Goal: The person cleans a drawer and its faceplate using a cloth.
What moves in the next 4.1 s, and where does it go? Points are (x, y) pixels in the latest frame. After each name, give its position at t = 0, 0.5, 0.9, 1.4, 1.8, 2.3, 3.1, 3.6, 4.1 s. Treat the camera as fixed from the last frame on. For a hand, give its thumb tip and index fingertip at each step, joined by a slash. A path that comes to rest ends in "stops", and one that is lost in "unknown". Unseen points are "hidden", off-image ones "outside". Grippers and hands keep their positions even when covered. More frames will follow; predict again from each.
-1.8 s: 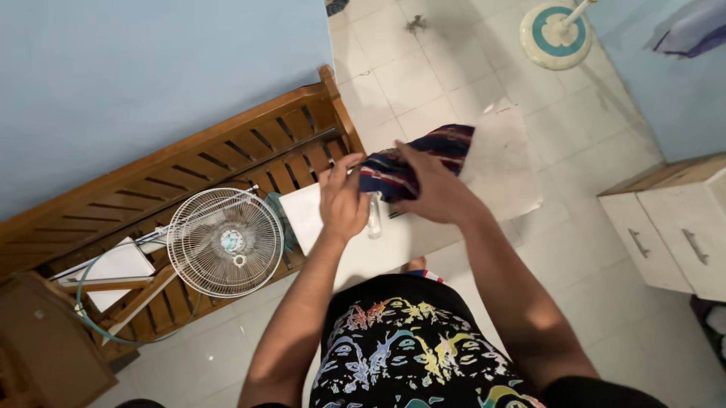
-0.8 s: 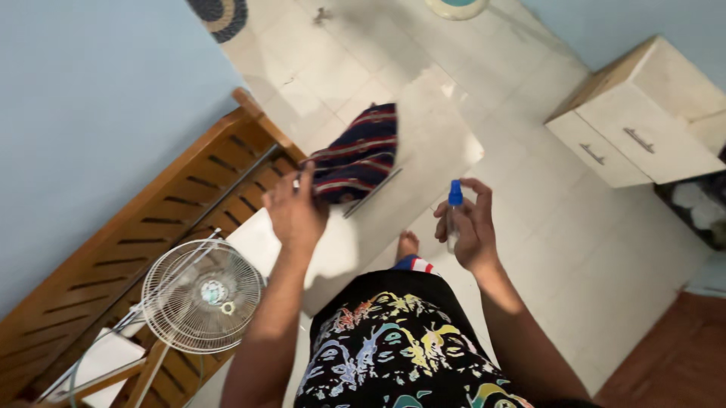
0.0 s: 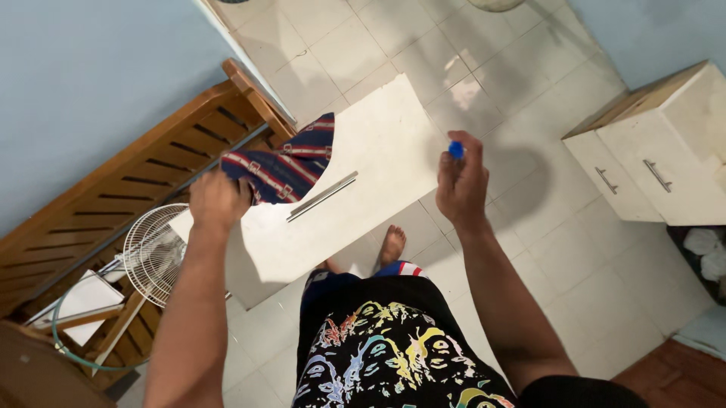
white wooden drawer with metal handle: (318, 195) (319, 204) (317, 201) (313, 201) (303, 207) (317, 200) (322, 195) (317, 199) (312, 203)
navy cloth with red stripes: (286, 165) (282, 172) (284, 168) (284, 170) (233, 186) (182, 216) (187, 214) stops
small clear spray bottle with blue cap: (456, 156) (394, 256) (285, 298) (267, 269) (314, 208) (332, 196) (365, 209) (416, 241) (341, 299)
left hand: (243, 179)/(231, 176) (232, 185)/(238, 159) (243, 176)/(249, 166) (240, 180)/(251, 160) (191, 188)/(179, 168) (208, 220)/(177, 209) (205, 217)/(185, 212) (206, 227)/(181, 218) (202, 226)/(182, 213)
right hand: (445, 154)/(452, 133) (393, 240)/(404, 225) (290, 282)/(298, 267) (269, 252)/(282, 234) (318, 198)/(320, 180) (333, 191)/(333, 170) (365, 203)/(367, 184) (415, 230)/(426, 214) (344, 290)/(368, 271)

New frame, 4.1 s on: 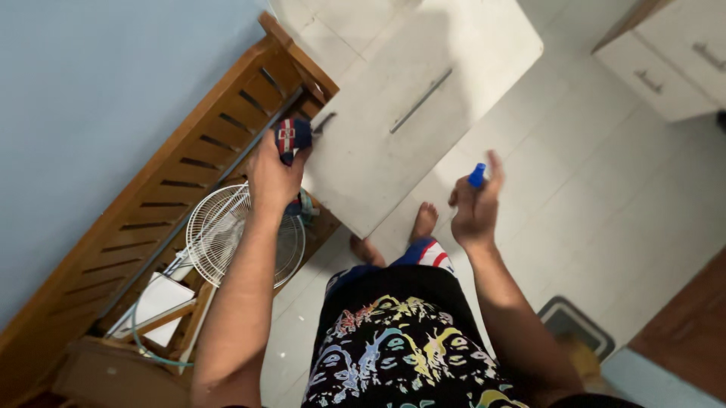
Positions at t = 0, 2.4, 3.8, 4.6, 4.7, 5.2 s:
white wooden drawer with metal handle: (416, 100) (360, 190) (403, 103) (415, 106) (418, 102) (415, 109)
navy cloth with red stripes: (293, 138) (290, 195) (306, 131) (543, 21) (506, 10) (400, 72)
small clear spray bottle with blue cap: (476, 181) (324, 221) (297, 215) hidden hidden hidden
left hand: (307, 149)/(285, 139) (287, 146)/(291, 151) (308, 139)/(303, 105) (320, 146)/(281, 127) (316, 139)/(275, 130) (297, 143)/(296, 147)
right hand: (465, 184)/(487, 158) (326, 228)/(337, 218) (317, 144)/(319, 131) (541, 29)/(597, 3) (495, 23)/outside (411, 102)/(387, 96)

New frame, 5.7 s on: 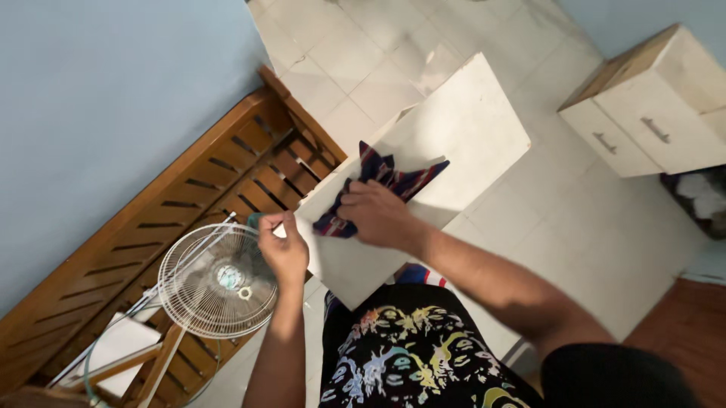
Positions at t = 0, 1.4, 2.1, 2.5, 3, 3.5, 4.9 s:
white wooden drawer with metal handle: (414, 179) (404, 189) (394, 185) (390, 196) (381, 204) (387, 198) (400, 190)
navy cloth with red stripes: (374, 190) (479, 121) (513, 88) (450, 134) (490, 142) (496, 167) (456, 198)
left hand: (288, 212)/(287, 219) (302, 213)/(287, 222) (305, 219)/(290, 230) (298, 222)/(285, 236) (288, 230)/(276, 241) (294, 226)/(283, 238) (300, 220)/(283, 235)
right hand: (361, 231)/(345, 221) (465, 141)/(456, 133) (498, 87)/(500, 77) (449, 155)/(432, 147) (473, 156)/(472, 149) (480, 180)/(483, 175) (442, 213)/(432, 194)

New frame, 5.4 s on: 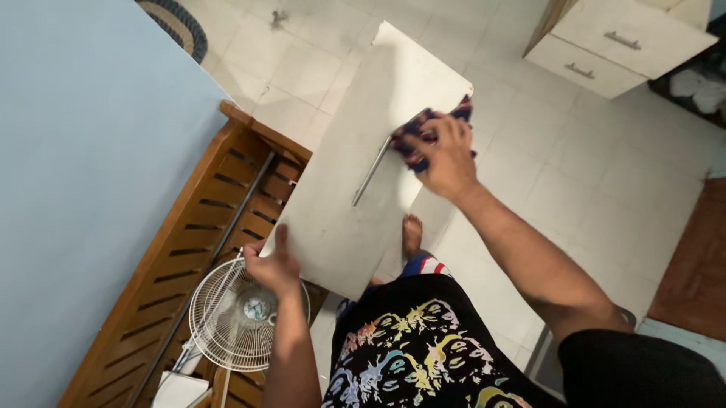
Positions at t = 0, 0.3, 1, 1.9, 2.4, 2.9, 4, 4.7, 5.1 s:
white wooden drawer with metal handle: (370, 168) (372, 163) (358, 183) (374, 164) (380, 148) (380, 150) (380, 151) (381, 148) (383, 145)
navy cloth with red stripes: (431, 134) (404, 173) (432, 124) (408, 194) (395, 218) (405, 185) (384, 228) (400, 179) (370, 242)
left hand: (281, 225)/(271, 246) (282, 220)/(269, 241) (273, 238)/(264, 256) (288, 222)/(278, 240) (292, 211)/(280, 231) (271, 233)/(286, 226) (263, 213)/(282, 227) (285, 204)/(285, 222) (281, 200)/(284, 220)
right hand: (411, 166)/(402, 141) (403, 215)/(375, 190) (413, 163)/(405, 139) (406, 235)/(393, 213) (396, 246)/(378, 230) (395, 204)/(391, 183) (376, 249)/(375, 237) (383, 199)/(383, 178) (361, 266)/(351, 250)

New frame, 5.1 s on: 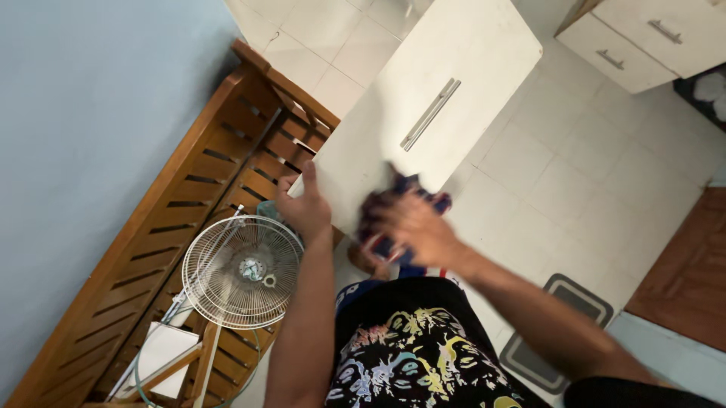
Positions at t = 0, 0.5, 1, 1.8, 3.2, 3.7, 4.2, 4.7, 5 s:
navy cloth with red stripes: (397, 218) (384, 215) (381, 179) (410, 21) outside outside (450, 2) (364, 122) (419, 12)
left hand: (308, 162)/(307, 185) (275, 201)/(300, 176) (294, 219)/(305, 181) (306, 191)/(326, 194) (308, 183)/(303, 187) (309, 185)/(310, 190) (308, 182)/(308, 188) (299, 196)/(314, 196) (295, 194)/(318, 200)
right hand: (386, 241)/(376, 224) (368, 259)/(351, 216) (384, 221)/(345, 188) (398, 80)/(375, 27) outside outside (467, 28)/(450, 16) (385, 140)/(365, 140) (443, 22)/(425, 15)

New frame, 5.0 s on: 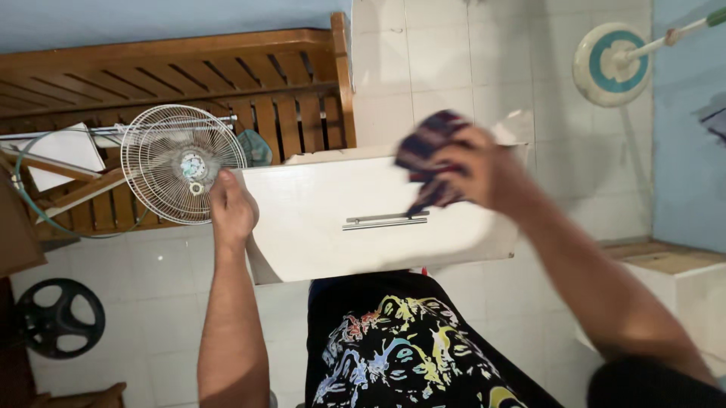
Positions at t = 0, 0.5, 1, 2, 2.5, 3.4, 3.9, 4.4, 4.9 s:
white wooden drawer with metal handle: (383, 215) (384, 219) (390, 213) (390, 230) (389, 218) (407, 223) (389, 206) (400, 212) (407, 193)
navy cloth with red stripes: (437, 156) (454, 252) (298, 256) (305, 251) (480, 229) (531, 225) (536, 253) (418, 237) (304, 220)
left hand: (225, 170)/(245, 188) (239, 163)/(249, 176) (228, 164)/(253, 166) (267, 169)/(272, 165) (289, 186)/(273, 168) (244, 202)/(260, 220) (200, 239)/(217, 242) (260, 180)/(267, 179) (288, 178)/(295, 161)
right hand: (444, 181)/(438, 162) (439, 275)/(437, 262) (272, 277)/(266, 254) (285, 272)/(272, 260) (468, 240)/(480, 224) (546, 218)/(545, 210) (502, 269)/(549, 237) (395, 246)/(430, 214) (270, 230)/(289, 202)

